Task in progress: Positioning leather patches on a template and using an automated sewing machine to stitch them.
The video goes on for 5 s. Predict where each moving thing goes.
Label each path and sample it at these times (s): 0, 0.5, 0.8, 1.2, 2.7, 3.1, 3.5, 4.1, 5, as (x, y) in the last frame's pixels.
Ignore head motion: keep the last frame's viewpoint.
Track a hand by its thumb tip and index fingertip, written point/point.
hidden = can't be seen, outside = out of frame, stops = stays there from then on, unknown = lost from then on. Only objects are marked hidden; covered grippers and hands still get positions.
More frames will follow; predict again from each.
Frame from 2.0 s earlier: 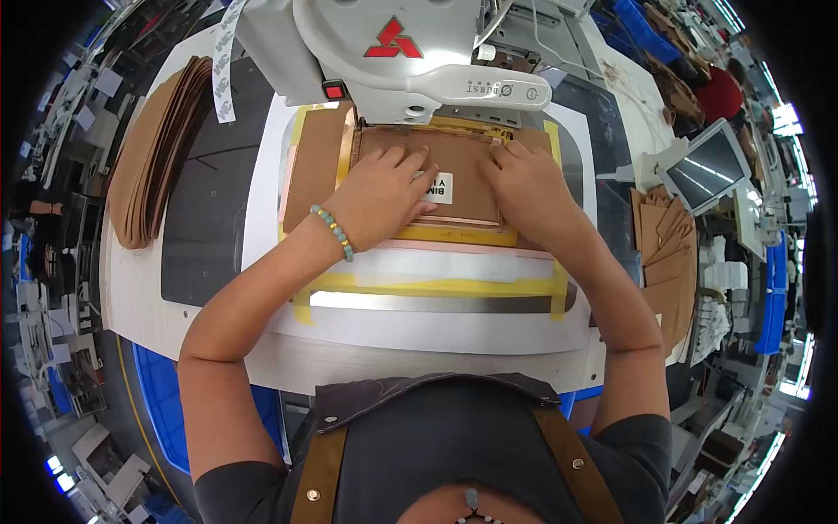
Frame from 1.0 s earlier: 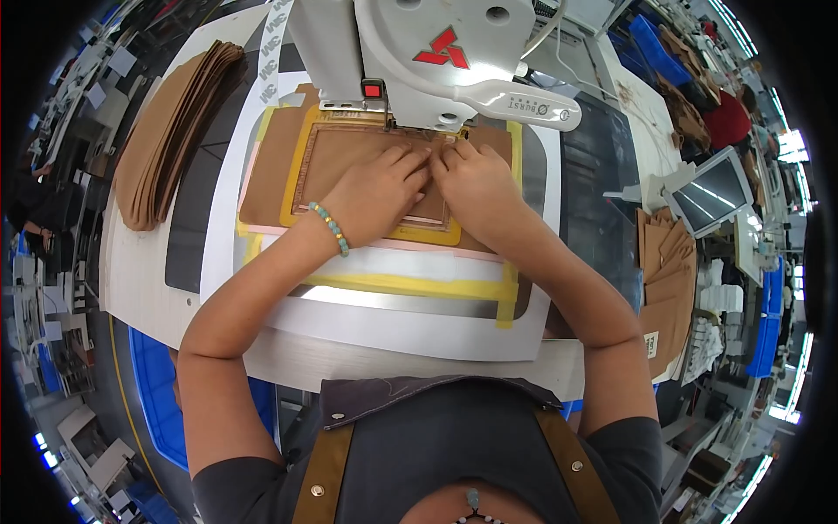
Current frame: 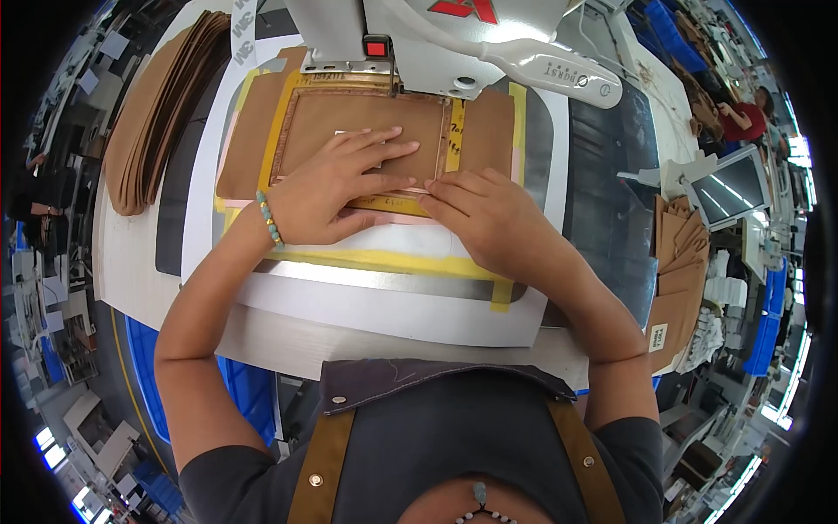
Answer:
brown leather panel with labelled pocket: (367, 141) (368, 133) (367, 121) (374, 106) (388, 99) (453, 104) (492, 105) (309, 72) (211, 366)
white backing strip: (380, 238) (380, 238) (380, 238) (380, 238) (380, 238) (435, 169) (494, 174) (463, 177) (457, 187)
left hand: (373, 220)/(409, 180) (387, 204)/(415, 178) (390, 195)/(415, 165) (401, 164)/(423, 138) (267, 84)/(271, 62) (346, 86)/(330, 71) (365, 90)/(369, 58) (284, 35)/(275, 34) (197, 407)/(184, 408)
right hand: (451, 220)/(426, 200) (453, 216)/(430, 195) (454, 203)/(435, 184) (486, 175)/(465, 157) (415, 198)/(395, 174) (460, 192)/(452, 179) (502, 182)/(500, 182) (493, 172)/(496, 168) (496, 166)/(498, 160)

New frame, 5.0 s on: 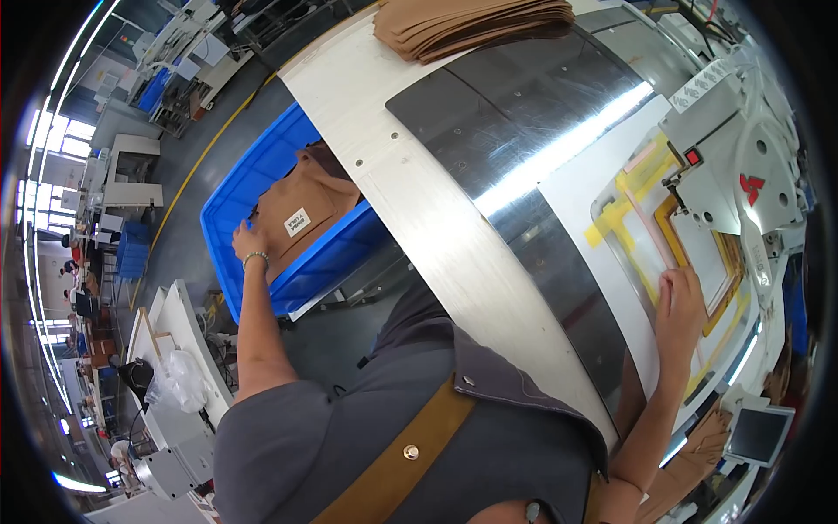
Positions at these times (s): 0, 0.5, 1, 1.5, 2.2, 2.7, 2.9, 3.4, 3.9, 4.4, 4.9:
brown leather panel with labelled pocket: (299, 216) hidden hidden hidden hidden hidden hidden (290, 199) stops
plain brown leather panel: hidden hidden hidden hidden hidden hidden hidden (487, 2) (487, 2) outside outside
white backing strip: (661, 269) (703, 278) (693, 243) (702, 256) (696, 260) (692, 255) (693, 258) (690, 249) (689, 245) (695, 259) (695, 259)
left hand: (256, 230)/(244, 220) (570, 145)/(591, 134) (617, 235)/(639, 204) (624, 233)/(641, 204) (628, 230)/(644, 204) (628, 230)/(637, 204) (626, 226)/(642, 203) (632, 240)/(643, 214) (636, 236)/(643, 207) outside (502, 9)/(499, 10)
right hand: (669, 281)/(673, 279) (694, 285)/(690, 289) (686, 246)/(686, 242) (703, 259)/(703, 258) (706, 309)/(702, 306) (702, 313)/(696, 312) (715, 301)/(712, 302) (677, 231)/(672, 236) (701, 297)/(699, 293) (725, 319)/(724, 310) (725, 324)/(724, 316)

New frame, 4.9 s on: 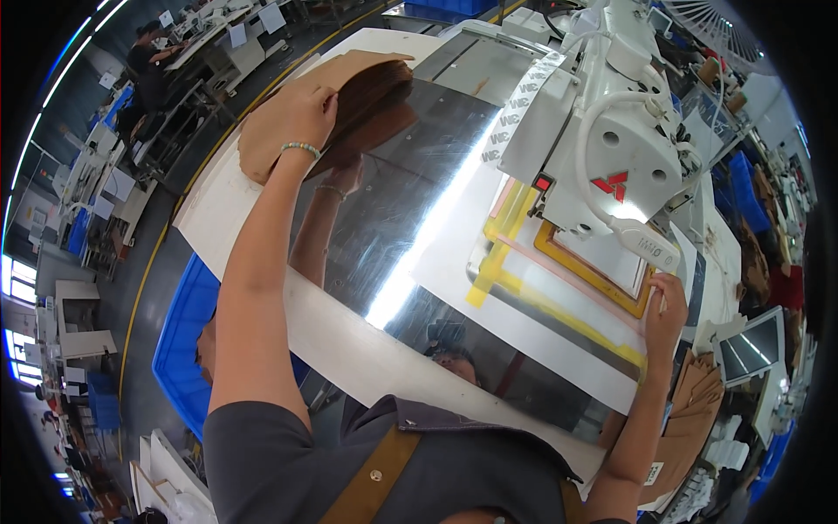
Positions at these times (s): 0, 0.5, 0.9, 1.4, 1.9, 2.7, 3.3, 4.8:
plain brown leather panel: (308, 102) (409, 188) (423, 191) (530, 228) (415, 193) (381, 195) (381, 200) (520, 220)
white backing strip: (600, 255) (600, 255) (600, 255) (600, 255) (600, 255) (568, 240) (555, 282) (571, 313)
left hand: (335, 97)/(334, 99) (378, 243)/(383, 236) (294, 236)/(303, 226) (407, 195)/(424, 187) (268, 163)/(277, 155) (261, 208)/(266, 201) (258, 217)/(264, 210) (378, 187)/(388, 185)
right hand: (660, 290)/(655, 283) (502, 287)/(501, 274) (491, 262)/(490, 258) (591, 322)/(592, 312) (487, 268)/(487, 262) (579, 235)/(568, 232) (548, 273)/(549, 265) (576, 301)/(579, 301)

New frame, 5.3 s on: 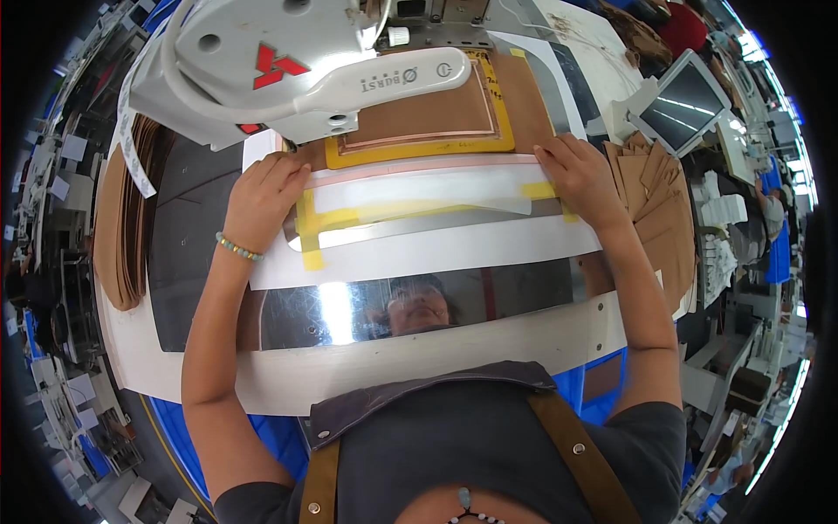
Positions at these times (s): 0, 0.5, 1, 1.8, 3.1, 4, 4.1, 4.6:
plain brown leather panel: (422, 118) (419, 118) (415, 121) (413, 120) (455, 93) stops
brown leather patch with white label: (668, 249) (668, 249) (668, 249) (668, 249) (551, 119) (409, 114) (410, 114) (415, 110)
left hand: (298, 184)/(308, 170) (284, 197)/(296, 178) (299, 206)/(302, 169) (301, 210)/(300, 176) (290, 199)/(295, 161) (329, 139)/(346, 111) (328, 138)/(346, 111) (323, 133)/(333, 109)
right hand: (551, 164)/(544, 152) (546, 166)/(540, 154) (548, 181)/(543, 153) (542, 183)/(538, 154) (536, 114)/(532, 100) (403, 104)/(393, 102) (403, 103)/(394, 102) (377, 143)/(353, 153)

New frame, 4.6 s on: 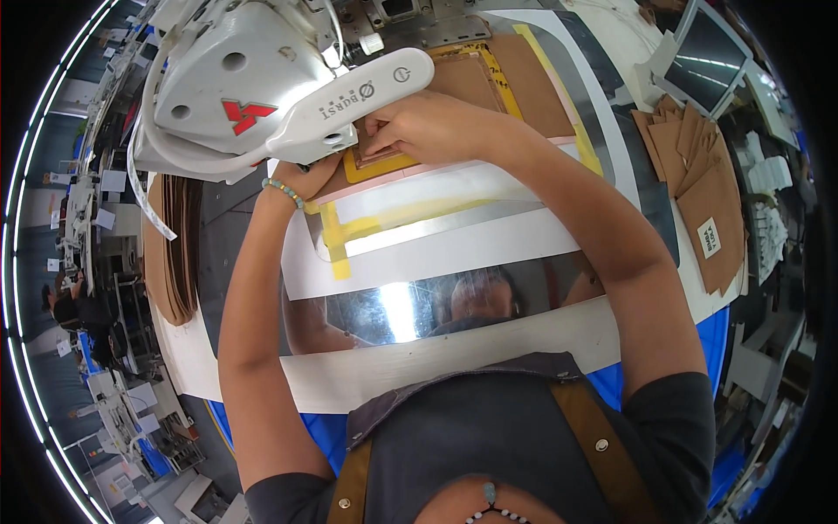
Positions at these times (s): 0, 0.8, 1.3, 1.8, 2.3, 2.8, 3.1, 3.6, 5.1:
plain brown leather panel: (452, 85) (452, 85) (452, 85) (452, 85) (452, 85) (452, 85) (452, 85) (436, 172) (383, 194)
brown leather patch with white label: (426, 107) (428, 106) (422, 99) (432, 104) (427, 139) (444, 171) (442, 171) (439, 170) (390, 184)
left hand: (345, 142)/(350, 117) (325, 132)/(334, 105) (333, 115)/(339, 93) (332, 133)/(336, 108) (312, 158)/(313, 146) (298, 200)/(315, 189) (362, 213)/(380, 191) (398, 220)/(403, 179) (404, 204)/(406, 169)
right hand: (393, 146)/(372, 160) (393, 144)/(366, 157) (386, 141)/(365, 146) (395, 145)/(379, 150) (397, 139)/(376, 145) (403, 170)/(387, 173) (492, 154)/(466, 141) (529, 154)/(497, 132) (473, 167)/(436, 147)

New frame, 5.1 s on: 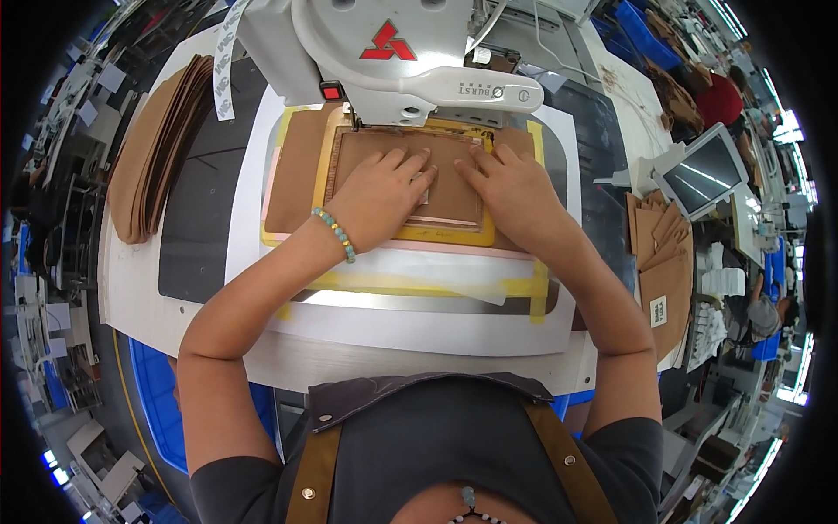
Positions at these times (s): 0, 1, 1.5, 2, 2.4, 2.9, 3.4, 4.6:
plain brown leather panel: (399, 183) (341, 174) (340, 173) (340, 170) (342, 164) (344, 146) (349, 128) (380, 130)
brown leather patch with white label: (412, 177) (346, 173) (342, 166) (340, 167) (342, 160) (346, 144) (353, 126) (371, 133)
left hand: (414, 199)/(429, 169) (381, 191)/(393, 163) (349, 232)/(369, 201) (355, 236)/(381, 208) (357, 226)/(385, 200) (370, 192)/(390, 172) (371, 149)/(386, 136) (268, 133)/(266, 113)
right hand: (487, 190)/(462, 161) (442, 193)/(421, 169) (430, 225)/(399, 204) (416, 240)/(394, 223) (416, 234)/(400, 221) (441, 207)/(420, 191) (448, 193)/(432, 180) (661, 160)/(674, 160)

